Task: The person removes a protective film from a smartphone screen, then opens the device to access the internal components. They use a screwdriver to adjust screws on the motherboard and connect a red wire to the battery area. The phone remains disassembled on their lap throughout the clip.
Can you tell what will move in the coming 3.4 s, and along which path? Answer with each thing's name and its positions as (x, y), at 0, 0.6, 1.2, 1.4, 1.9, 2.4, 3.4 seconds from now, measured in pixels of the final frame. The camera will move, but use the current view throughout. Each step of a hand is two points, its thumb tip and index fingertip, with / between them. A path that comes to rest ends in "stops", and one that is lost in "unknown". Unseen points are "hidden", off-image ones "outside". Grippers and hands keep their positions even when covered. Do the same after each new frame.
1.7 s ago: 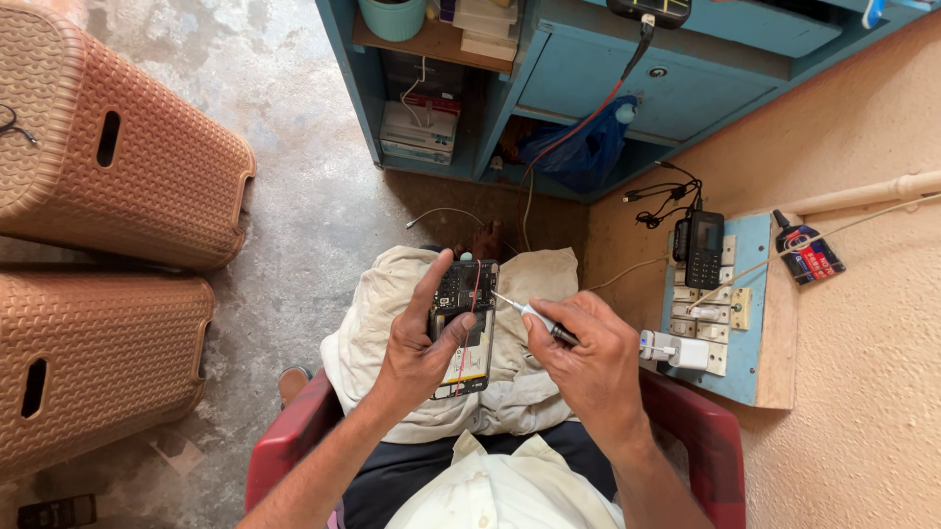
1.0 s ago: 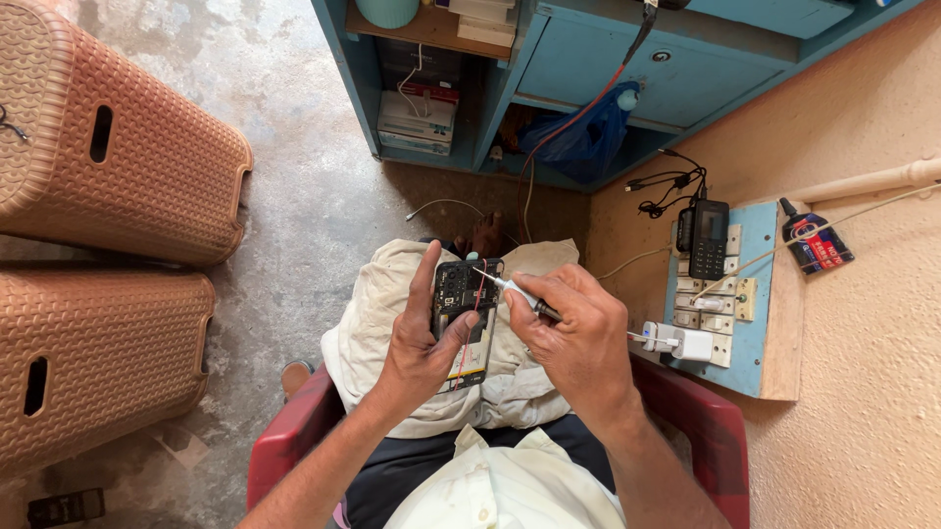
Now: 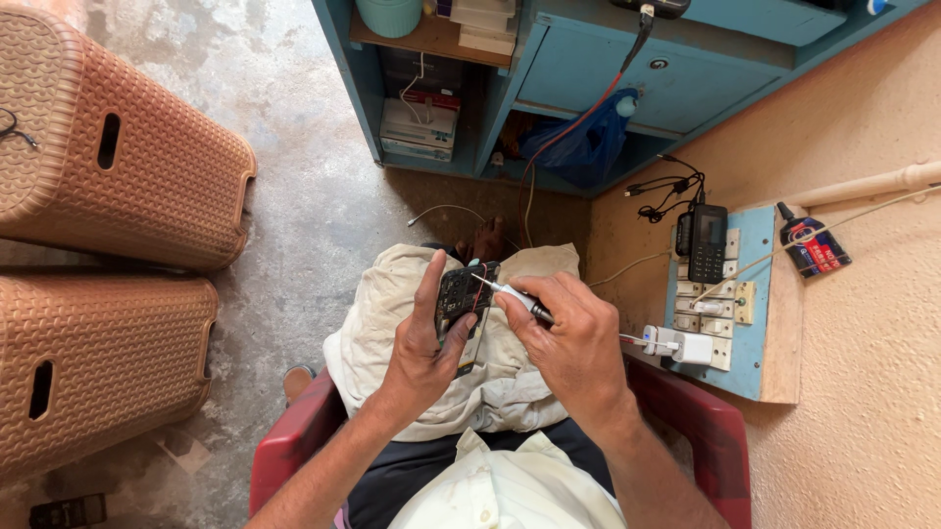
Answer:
opened black smartphone: (462, 317) (459, 306) (458, 302) stops
right hand: (502, 299)/(514, 284) (499, 295)/(509, 280) (497, 297)/(509, 261) (495, 294)/(509, 254) (500, 297)/(510, 251) (502, 292)/(510, 261) (491, 287)/(498, 273)

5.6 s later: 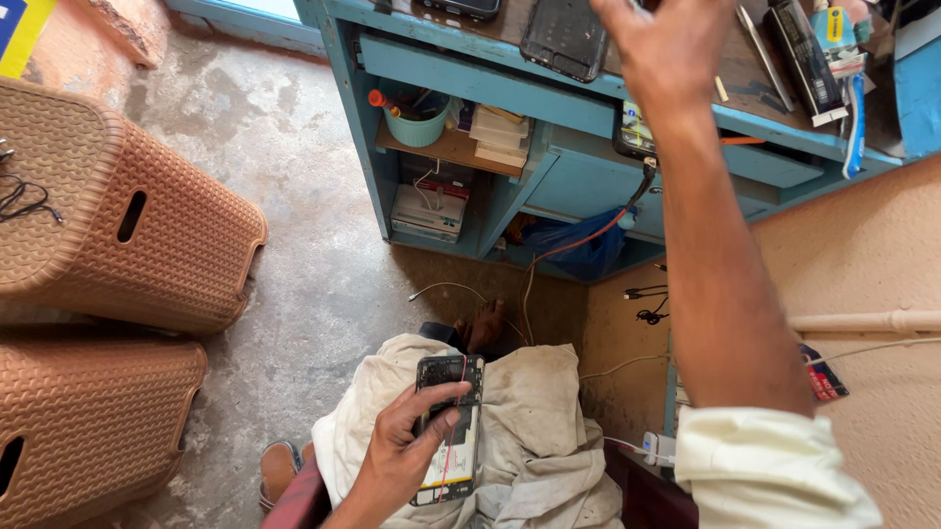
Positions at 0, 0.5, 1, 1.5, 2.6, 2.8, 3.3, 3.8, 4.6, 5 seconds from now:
opened black smartphone: (447, 429) (457, 427) (463, 432) (459, 431) (457, 431) (458, 431) (461, 419) (463, 408) stops
small precision screwdriver: (640, 9) (533, 410) (521, 427) (518, 430) (545, 413) (543, 412) (537, 411) (535, 411) stops
left hand: (457, 417)/(465, 390) (468, 411)/(474, 386) (473, 412)/(482, 395) (466, 408)/(476, 403) (468, 411)/(475, 402) (471, 413)/(476, 404) (475, 422)/(479, 408) (468, 429)/(480, 410) stops
right hand: (604, 4)/outside (520, 417)/(527, 389) (508, 441)/(515, 415) (508, 446)/(510, 418) (533, 417)/(541, 394) (532, 414)/(538, 390) (527, 415)/(532, 390) (518, 414)/(533, 395) (512, 405)/(526, 388) (515, 403)/(526, 383)

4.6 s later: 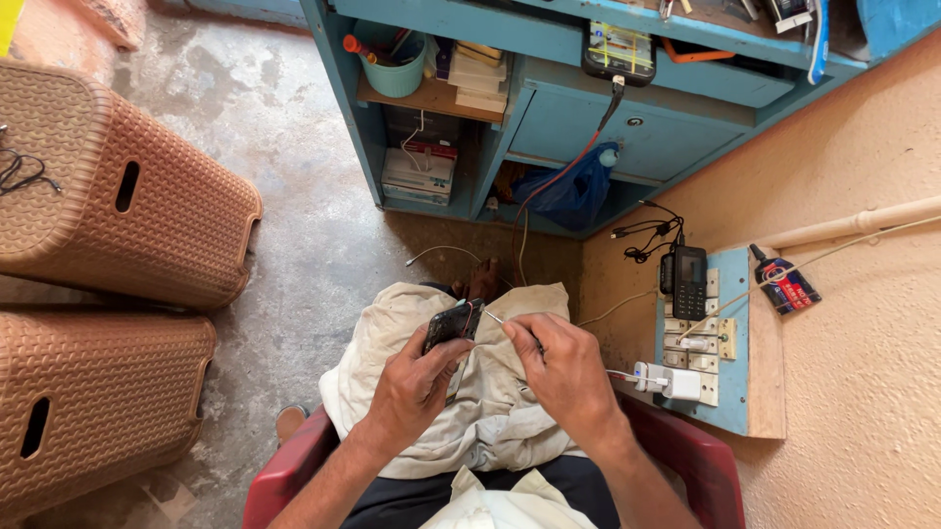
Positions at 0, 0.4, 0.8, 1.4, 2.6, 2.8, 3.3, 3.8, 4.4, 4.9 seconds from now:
opened black smartphone: (450, 338) (453, 339) (453, 338) (455, 338) (452, 339) (447, 357) (449, 365) stops
small precision screwdriver: (518, 334) (524, 335) (522, 336) (524, 332) (523, 332) (526, 335) (508, 354) (509, 356) (517, 353) (501, 332)
right hand: (504, 335)/(516, 320) (507, 333)/(517, 317) (509, 334)/(518, 324) (507, 328)/(515, 318) (507, 329)/(516, 320) (510, 334)/(520, 324) (495, 366)/(498, 342) (497, 367)/(499, 344) (503, 358)/(506, 336) (490, 338)/(498, 320)

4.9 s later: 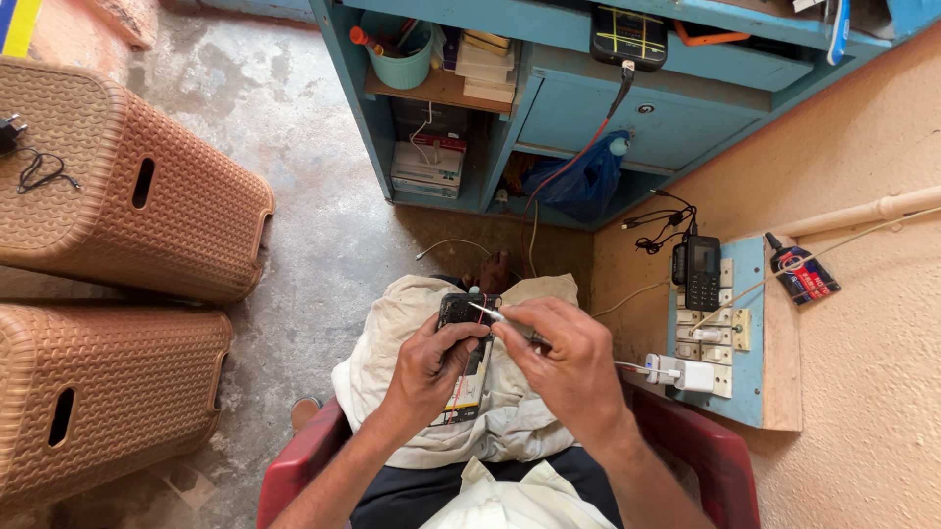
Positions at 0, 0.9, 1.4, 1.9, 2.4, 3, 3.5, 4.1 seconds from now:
opened black smartphone: (462, 357) (462, 328) stops
left hand: (475, 343)/(482, 330) (465, 353)/(478, 328) (461, 357)/(475, 327) stops
right hand: (499, 329)/(507, 311) (483, 330)/(494, 310) (486, 332)/(494, 315) (485, 333)/(495, 321) (484, 331)/(492, 296) (487, 328)/(500, 276) stops

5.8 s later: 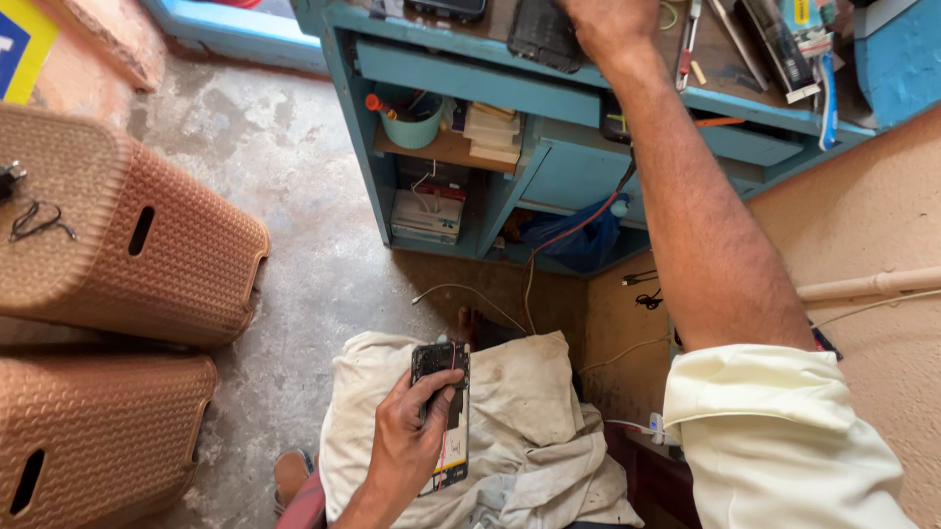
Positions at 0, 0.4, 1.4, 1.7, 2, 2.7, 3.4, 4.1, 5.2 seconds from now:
opened black smartphone: (441, 416) (444, 417) (461, 407) (459, 411) (459, 410) (462, 413) stops
small precision screwdriver: hidden hidden (536, 396) (515, 407) (522, 406) (525, 409) (525, 412) (530, 412) (535, 414)
left hand: (450, 392)/(457, 375) (455, 391)/(460, 375) (464, 384)/(474, 367) (466, 390)/(472, 373) (465, 387)/(474, 376) (472, 395)/(477, 382) (474, 398)/(479, 387) (477, 402)/(484, 391) (480, 404)/(485, 382)

